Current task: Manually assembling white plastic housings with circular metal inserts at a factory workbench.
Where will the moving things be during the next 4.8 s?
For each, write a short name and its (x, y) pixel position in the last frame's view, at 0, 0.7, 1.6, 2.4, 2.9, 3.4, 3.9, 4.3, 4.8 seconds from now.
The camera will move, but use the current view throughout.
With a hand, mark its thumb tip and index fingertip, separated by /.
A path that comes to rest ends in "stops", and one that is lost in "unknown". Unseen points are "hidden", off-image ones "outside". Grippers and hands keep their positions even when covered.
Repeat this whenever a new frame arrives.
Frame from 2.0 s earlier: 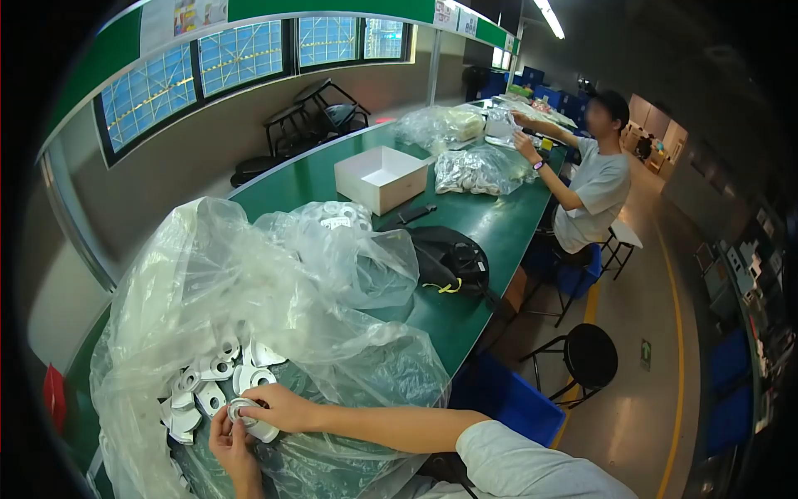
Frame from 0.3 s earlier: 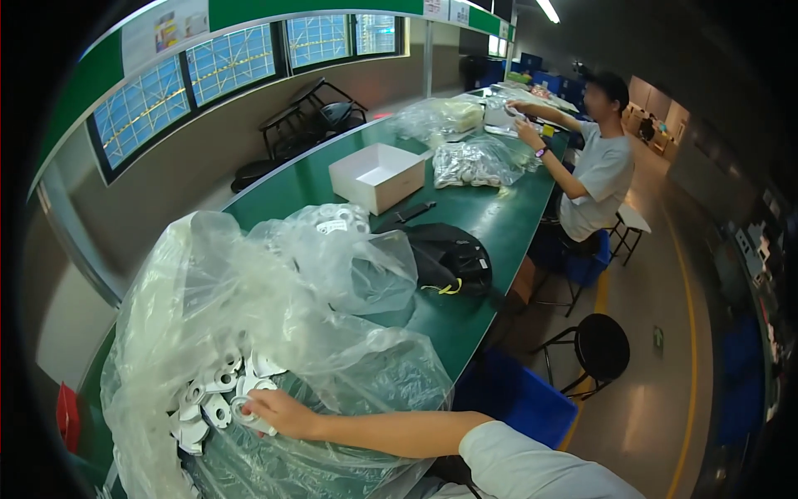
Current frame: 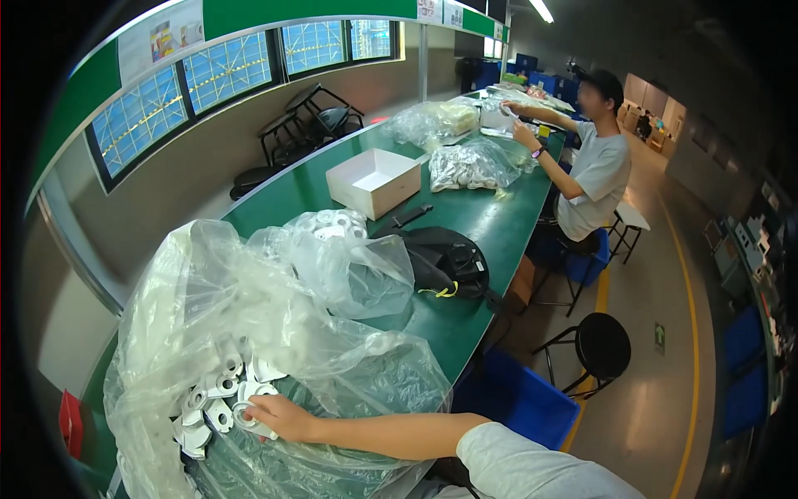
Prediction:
white plastic housing: (254, 420) (254, 422) (257, 419) (249, 445) (251, 442) (249, 448) stops
white plastic ring: hidden hidden hidden (218, 452) (233, 454) (250, 435) (252, 436) (255, 426) (257, 424)
right hand: (248, 410)/(251, 419) (245, 412)/(249, 418) (249, 413)/(249, 420) (260, 413)/(263, 425) (259, 408)/(259, 423) (257, 408)/(256, 428) (262, 436)/(253, 434) (267, 434)/(251, 425) (268, 431)/(254, 423)

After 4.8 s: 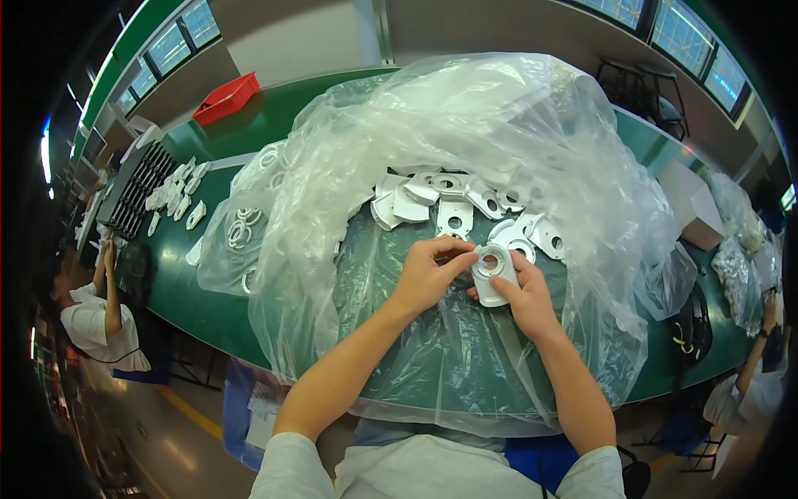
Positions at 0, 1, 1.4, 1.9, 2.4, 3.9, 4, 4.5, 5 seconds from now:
white plastic housing: (494, 276) (487, 298) (468, 289) (185, 279) (174, 252) stops
white plastic housing: (514, 241) (514, 241) (514, 241) (514, 241) (514, 241) (515, 250) (508, 253) (489, 243) (482, 264)
white plastic ring: (490, 262) (485, 287) (454, 280) hidden hidden hidden hidden hidden hidden
round metal insert: hidden hidden hidden hidden hidden (654, 318) (651, 322) (537, 269) (479, 247)
left hand: (473, 257)/(477, 250) (484, 271)/(483, 264) (441, 282)/(444, 260) (171, 288)/(172, 290) (439, 261)/(440, 242) (500, 253)/(505, 237) (491, 258)/(507, 236) (478, 238)/(466, 246) (471, 264)/(470, 269)
right hand: (492, 277)/(484, 257) (495, 269)/(484, 285) (516, 252)/(489, 267) (507, 258)/(484, 279) (560, 279)/(545, 286) (668, 318)/(663, 316) (665, 319)/(660, 316) (555, 261)/(546, 254) (490, 243)/(492, 227)

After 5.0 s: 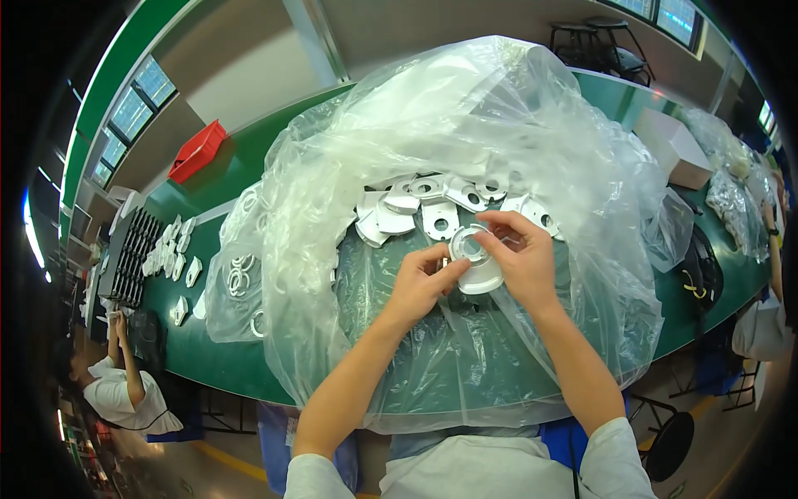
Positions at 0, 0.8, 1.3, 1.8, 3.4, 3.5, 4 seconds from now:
white plastic housing: (475, 261) (476, 264) (461, 273) (460, 273) (468, 272) (468, 272) (461, 294)
white plastic ring: hidden (439, 254) (455, 258) (455, 256) (462, 256) (462, 256) (456, 284)
round metal insert: (470, 245) (472, 250) (457, 259) (456, 260) (464, 258) (464, 258) (456, 284)
left hand: (466, 262)/(466, 267) (427, 245)/(432, 241) (442, 254)/(442, 242) (445, 257)/(442, 243) (446, 259)/(448, 247) (446, 260)/(449, 246) (446, 267)/(448, 261)
right hand: (479, 238)/(477, 222) (488, 233)/(465, 246) (476, 238)/(448, 253) (461, 263)/(444, 254) (471, 250)/(456, 257) (473, 246)/(457, 259) (461, 262)/(457, 287)

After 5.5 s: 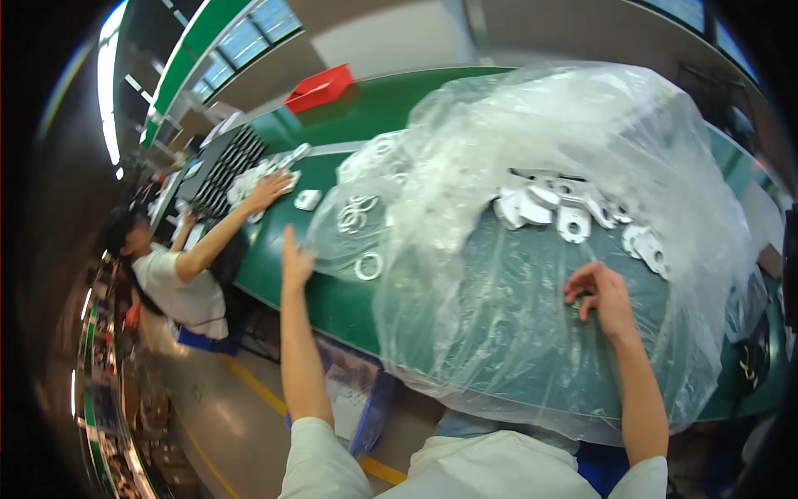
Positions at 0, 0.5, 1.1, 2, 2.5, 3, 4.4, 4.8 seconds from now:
white plastic housing: (534, 210) (531, 207) (535, 226) (566, 258) (570, 273) (590, 291) (585, 278) (581, 276)
white plastic ring: (368, 266) (368, 266) (368, 266) (368, 266) (368, 266) (368, 266) (381, 263) (351, 269)
round metal insert: hidden hidden hidden (741, 275) (752, 278) (604, 270) (585, 264) (581, 262)
left hand: (306, 246)/(289, 227) (548, 224)/(537, 202) (539, 239)/(541, 205) (573, 272)/(571, 258) (575, 271)/(574, 259) (590, 294)/(597, 268) (385, 272)/(380, 264) (346, 273)/(339, 270)
right hand: (599, 261)/(575, 283) (620, 307)/(608, 304) (707, 231)/(710, 215) (746, 268)/(740, 277) (758, 273)/(752, 274) (616, 271)/(616, 263) (595, 268)/(581, 262) (590, 268)/(576, 261)

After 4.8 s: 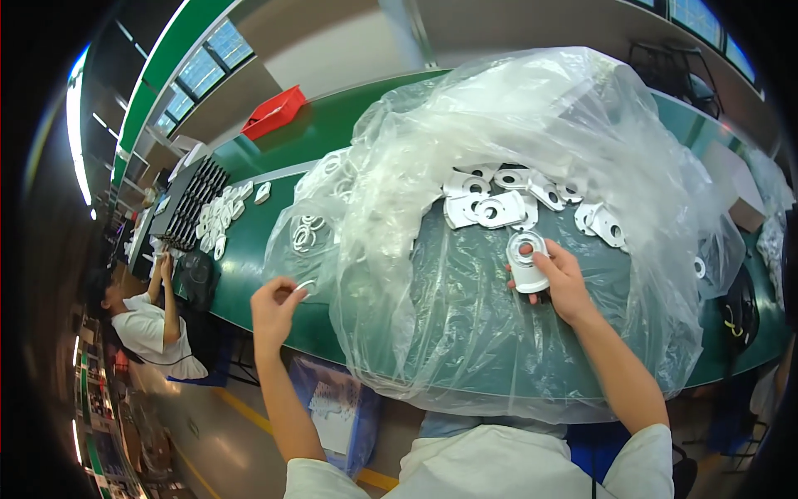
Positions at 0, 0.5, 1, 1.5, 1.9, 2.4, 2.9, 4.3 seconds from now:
white plastic housing: (529, 262) (525, 257) (528, 255) (527, 257) (525, 259) (526, 263) (528, 266) (521, 277)
white plastic ring: (303, 289) (489, 247) (473, 254) (522, 244) (522, 247) (523, 251) (525, 252) (519, 262)
round metal insert: (526, 248) (525, 244) (526, 242) (525, 243) (522, 247) (523, 252) (525, 254) (516, 268)
left hand: (301, 294)/(294, 291) (480, 241)/(483, 232) (466, 245)/(468, 240) (510, 248)/(506, 244) (514, 248)/(507, 245) (502, 236)/(501, 233) (510, 249)/(512, 241) (506, 261)/(512, 249)
right hand: (536, 253)/(521, 248) (536, 247)/(519, 240) (543, 241)/(522, 240) (551, 236)/(521, 241) (528, 258)/(518, 246) (526, 267)/(515, 248) (527, 267)/(518, 249) (526, 264)/(513, 267)

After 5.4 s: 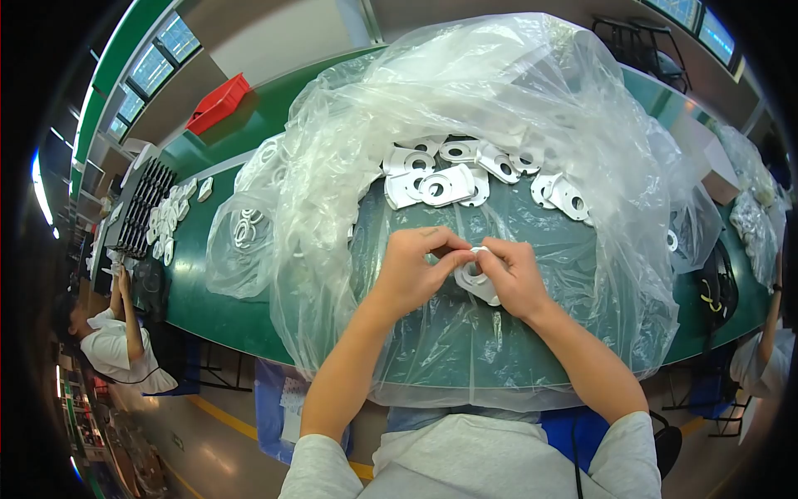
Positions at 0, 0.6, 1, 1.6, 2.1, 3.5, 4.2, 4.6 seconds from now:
white plastic housing: (478, 279) (483, 256) (480, 272) (484, 249) (242, 273) (194, 255) stops
white plastic housing: (446, 186) (446, 186) (446, 186) (446, 186) (446, 186) (456, 185) (485, 220) (468, 216)
white plastic ring: (474, 268) (483, 253) (474, 256) (475, 235) hidden hidden hidden hidden
round metal insert: (474, 271) (473, 265) (473, 261) (475, 236) hidden hidden hidden hidden
round metal insert: (671, 240) (671, 240) (671, 240) (671, 240) (671, 240) (691, 235) (484, 202) (467, 202)
left hand: (469, 256)/(465, 248) (472, 259)/(473, 248) (467, 249)/(467, 242) (458, 238)/(465, 219) (225, 286)/(226, 276) (447, 203)/(443, 180) (466, 215)/(465, 185) (462, 207)/(459, 184)
right hand: (481, 255)/(483, 265) (485, 260)/(489, 257) (484, 251)/(479, 260) (485, 253)/(471, 231) (486, 269)/(467, 261) (687, 238)/(692, 237) (491, 225)/(490, 206) (483, 221)/(486, 187)

